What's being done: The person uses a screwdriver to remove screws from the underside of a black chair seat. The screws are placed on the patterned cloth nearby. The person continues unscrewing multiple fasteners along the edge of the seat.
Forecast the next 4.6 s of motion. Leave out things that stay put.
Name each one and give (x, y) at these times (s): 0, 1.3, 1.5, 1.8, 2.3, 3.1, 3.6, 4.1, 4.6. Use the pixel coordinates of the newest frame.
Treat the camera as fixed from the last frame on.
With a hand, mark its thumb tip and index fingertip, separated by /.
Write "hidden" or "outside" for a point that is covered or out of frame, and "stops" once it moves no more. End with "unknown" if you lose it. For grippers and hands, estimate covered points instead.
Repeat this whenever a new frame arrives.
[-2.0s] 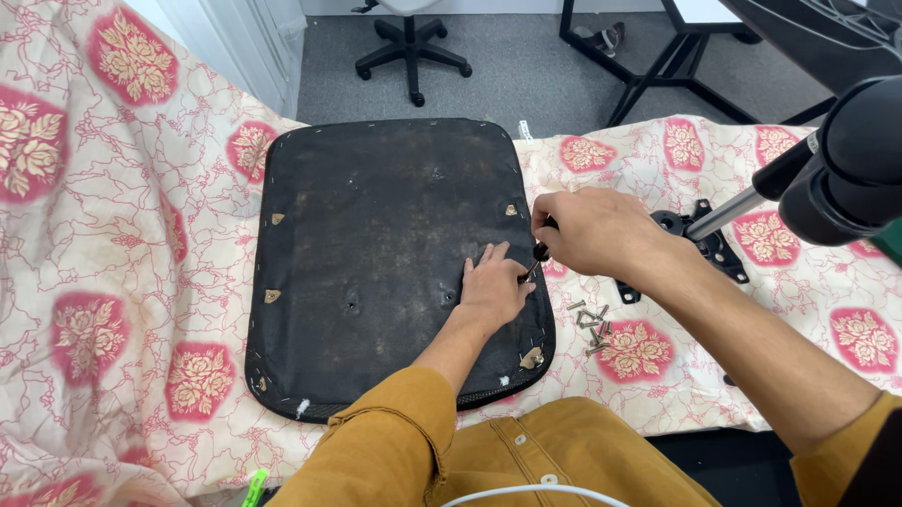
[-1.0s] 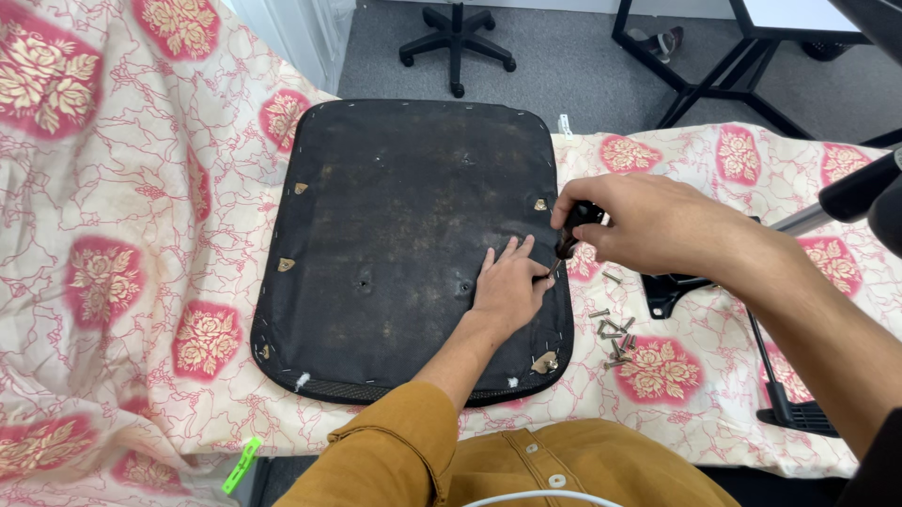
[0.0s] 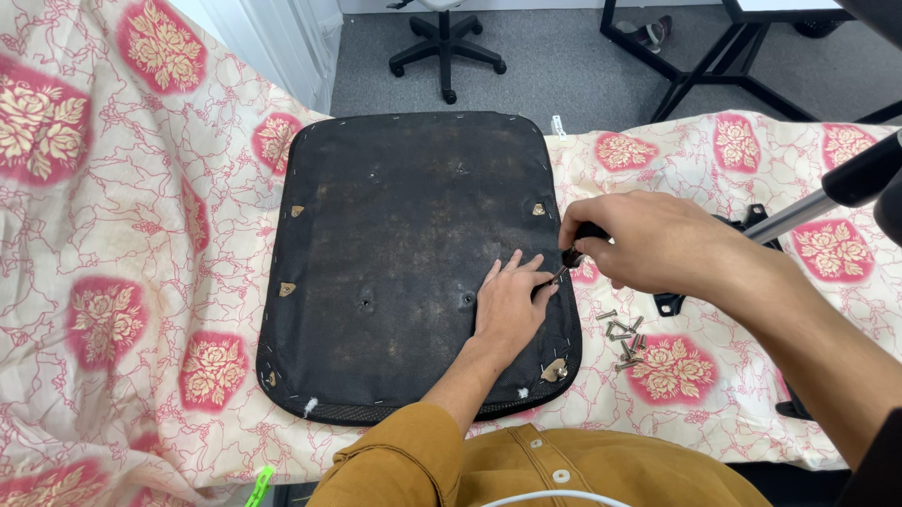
left hand: (553, 286)/(554, 279) (553, 290)/(549, 283) (552, 289)/(550, 282) (551, 288)/(550, 283) (549, 288)/(544, 282) (551, 321)/(544, 273) (557, 329)/(542, 269) stops
right hand: (585, 249)/(576, 249) (568, 255)/(577, 247) (575, 261)/(575, 240) (589, 264)/(567, 260) (564, 254)/(562, 248) (569, 240)/(576, 235) (587, 247)/(576, 245) (593, 259)/(583, 247) (588, 249)/(576, 240)

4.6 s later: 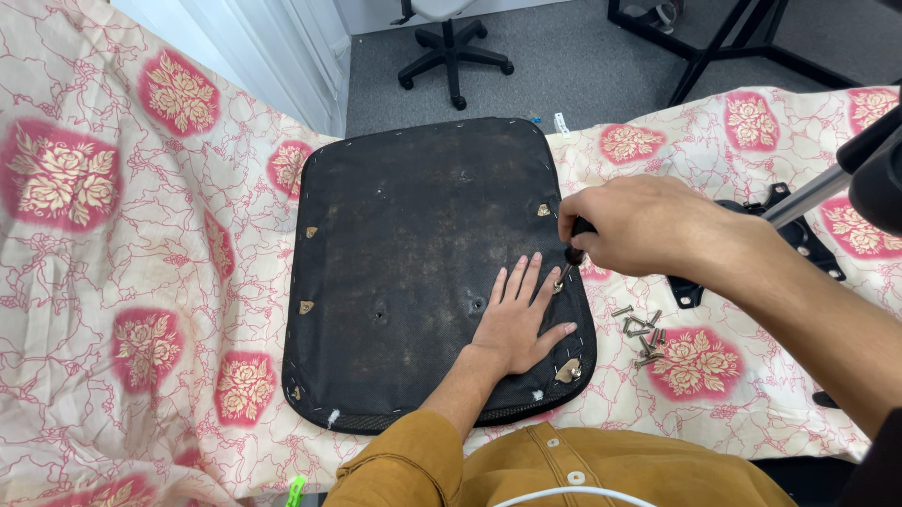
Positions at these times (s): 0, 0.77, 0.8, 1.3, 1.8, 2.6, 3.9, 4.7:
right hand: (587, 244)/(576, 236) (588, 243)/(589, 234) (583, 241)/(590, 233) (575, 254)/(580, 242) (574, 254)/(579, 241) (573, 253)/(568, 244) (565, 256)/(559, 226) (579, 257)/(573, 251)

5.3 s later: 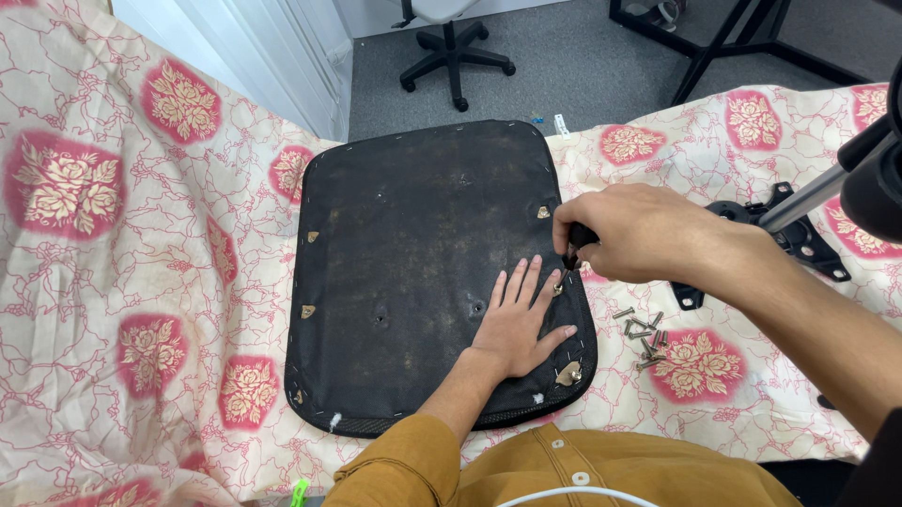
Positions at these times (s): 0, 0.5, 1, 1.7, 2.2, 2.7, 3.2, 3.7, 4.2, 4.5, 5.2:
right hand: (586, 261)/(572, 250) (579, 258)/(568, 247) (583, 259)/(574, 248) (584, 239)/(587, 238) (595, 265)/(582, 256) (583, 253)/(587, 241) (559, 245)/(576, 245) (575, 251)/(568, 244) (557, 221)/(596, 248) (580, 250)/(582, 211) (584, 263)/(575, 258)

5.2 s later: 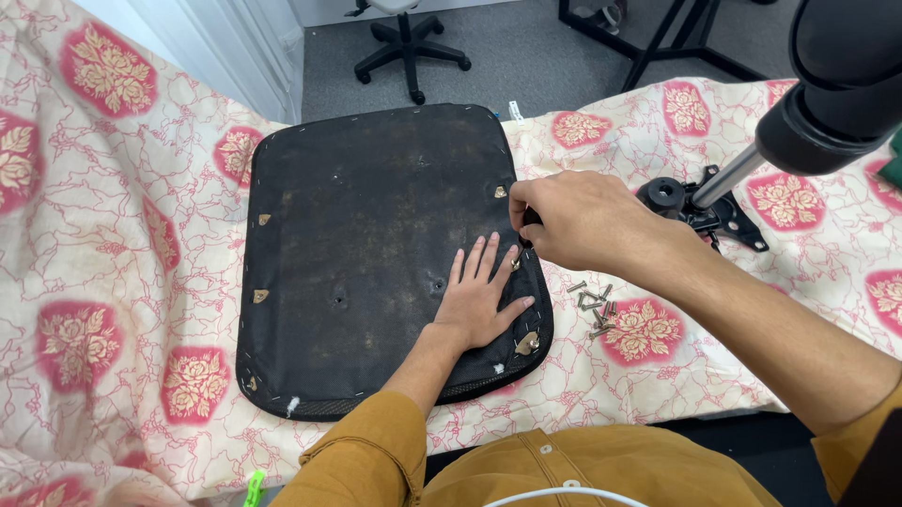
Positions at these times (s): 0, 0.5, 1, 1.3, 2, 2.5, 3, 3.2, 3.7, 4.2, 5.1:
right hand: (538, 232)/(530, 229) (524, 222)/(521, 218) (506, 213)/(531, 208) (521, 205)/(545, 200) (525, 201)/(544, 203) (555, 217)/(539, 207) (512, 217)/(541, 215) (545, 220)/(528, 205) (511, 204)/(537, 204) (541, 217)/(533, 223) (518, 220)/(544, 215)

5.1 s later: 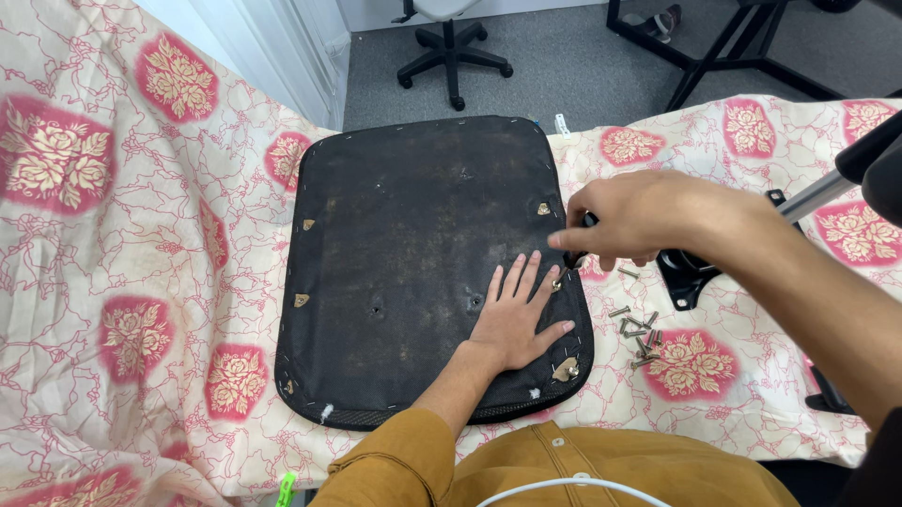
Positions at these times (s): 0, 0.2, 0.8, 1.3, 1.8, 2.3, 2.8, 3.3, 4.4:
right hand: (562, 246)/(589, 240) (600, 258)/(583, 238) (574, 238)/(591, 231) (573, 253)/(569, 249) (589, 253)/(578, 253) (596, 245)/(570, 231) (570, 245)/(569, 241) (596, 248)/(576, 245) (574, 241)/(580, 228)

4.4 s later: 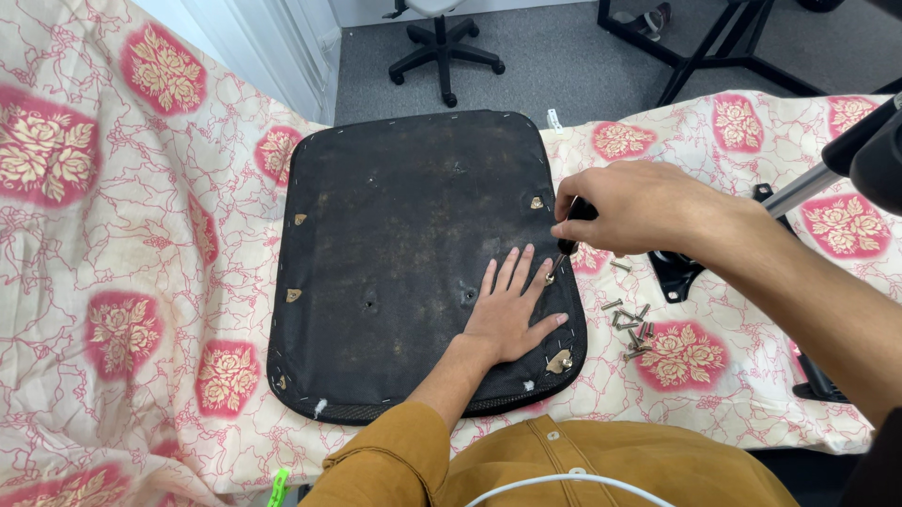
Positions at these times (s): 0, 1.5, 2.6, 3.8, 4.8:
right hand: (566, 233)/(573, 221) (557, 230)/(584, 228) (564, 228)/(582, 219) (549, 215)/(582, 232) (627, 248)/(592, 268)

